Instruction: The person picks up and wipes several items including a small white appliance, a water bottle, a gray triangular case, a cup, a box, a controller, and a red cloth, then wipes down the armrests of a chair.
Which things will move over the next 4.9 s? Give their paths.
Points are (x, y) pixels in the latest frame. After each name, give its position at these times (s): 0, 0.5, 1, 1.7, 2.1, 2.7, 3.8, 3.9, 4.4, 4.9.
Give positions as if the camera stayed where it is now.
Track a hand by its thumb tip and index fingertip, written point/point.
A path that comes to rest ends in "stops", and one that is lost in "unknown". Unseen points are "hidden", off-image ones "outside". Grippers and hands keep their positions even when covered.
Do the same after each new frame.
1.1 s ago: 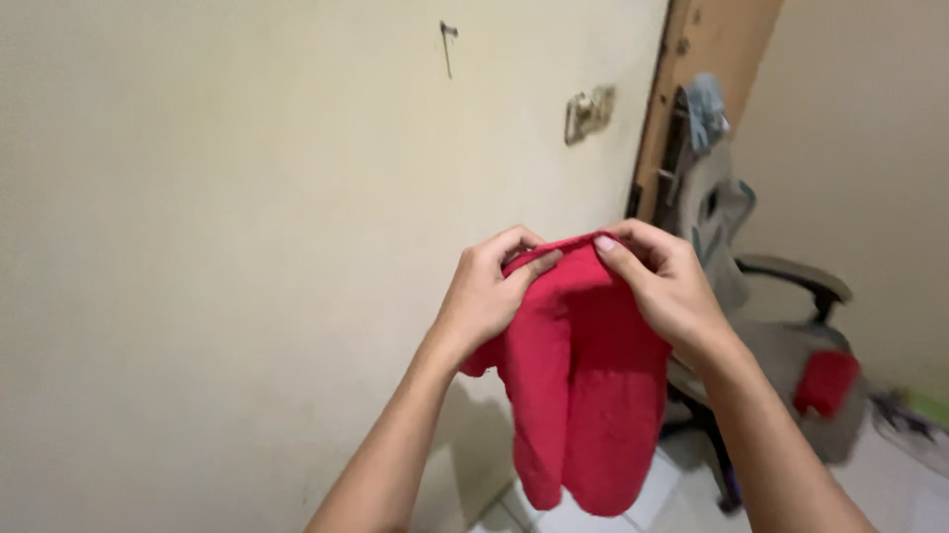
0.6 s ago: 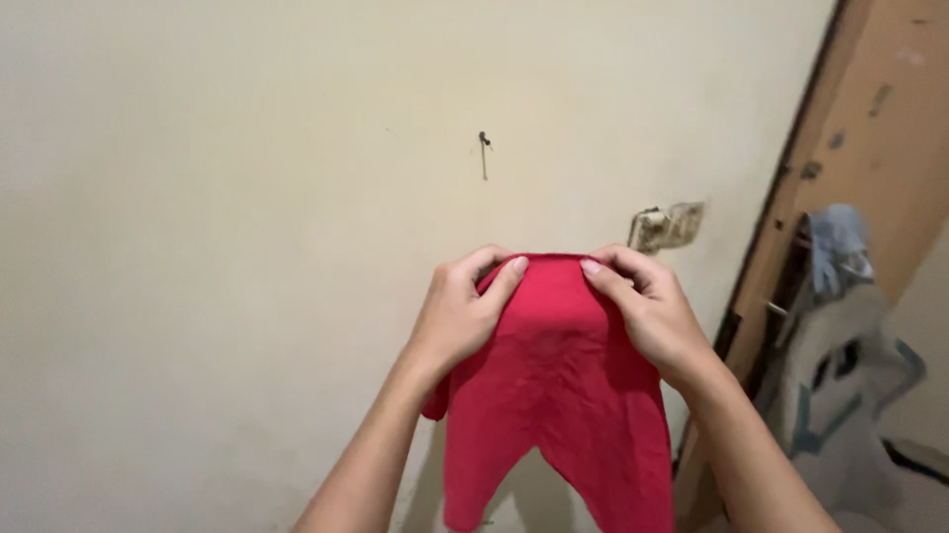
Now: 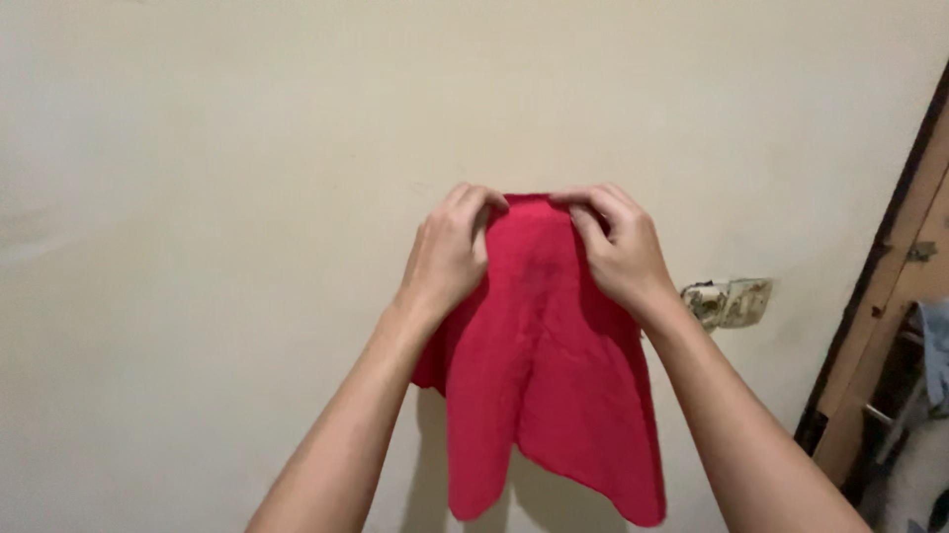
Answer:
red cloth: (537, 348) (532, 314) (536, 264) (536, 264) hidden hidden hidden hidden hidden hidden
gray and blue gaming chair: (922, 481) (922, 481) (922, 481) (922, 481) (922, 481) outside outside outside outside outside
left hand: (478, 217)/(499, 205) (517, 236)/(526, 206) (610, 264)/(605, 260) outside outside outside outside outside outside outside
right hand: (578, 207)/(558, 201) (562, 224)/(546, 196) (634, 259)/(628, 249) outside outside outside outside outside outside outside

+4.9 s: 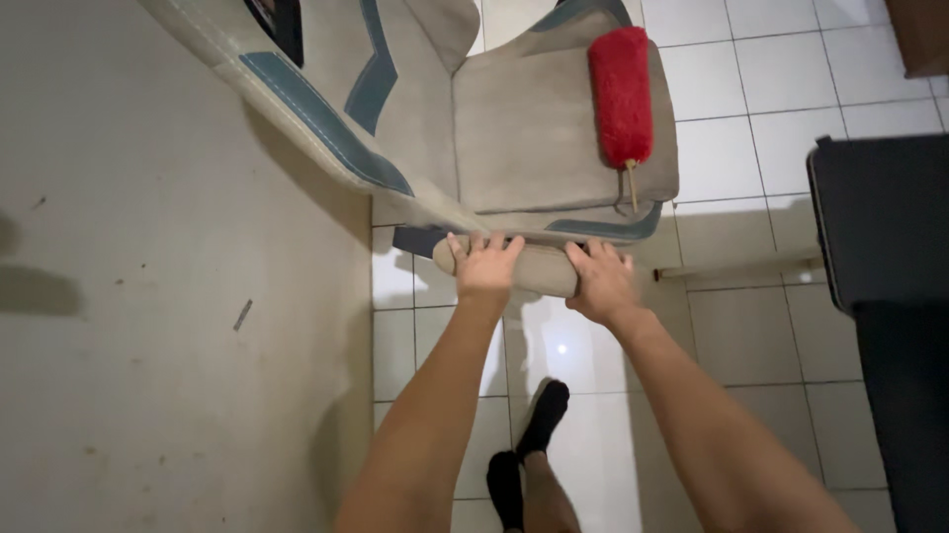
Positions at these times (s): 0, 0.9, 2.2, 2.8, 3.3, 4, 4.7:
gray and blue gaming chair: (457, 133) (495, 212) (515, 385) (545, 463) (557, 488) outside outside
left hand: (506, 266)/(516, 243) (526, 336)/(537, 318) outside/(588, 514) outside outside outside unknown
right hand: (572, 305)/(566, 250) (587, 400)/(584, 343) outside/(648, 526) outside outside outside unknown

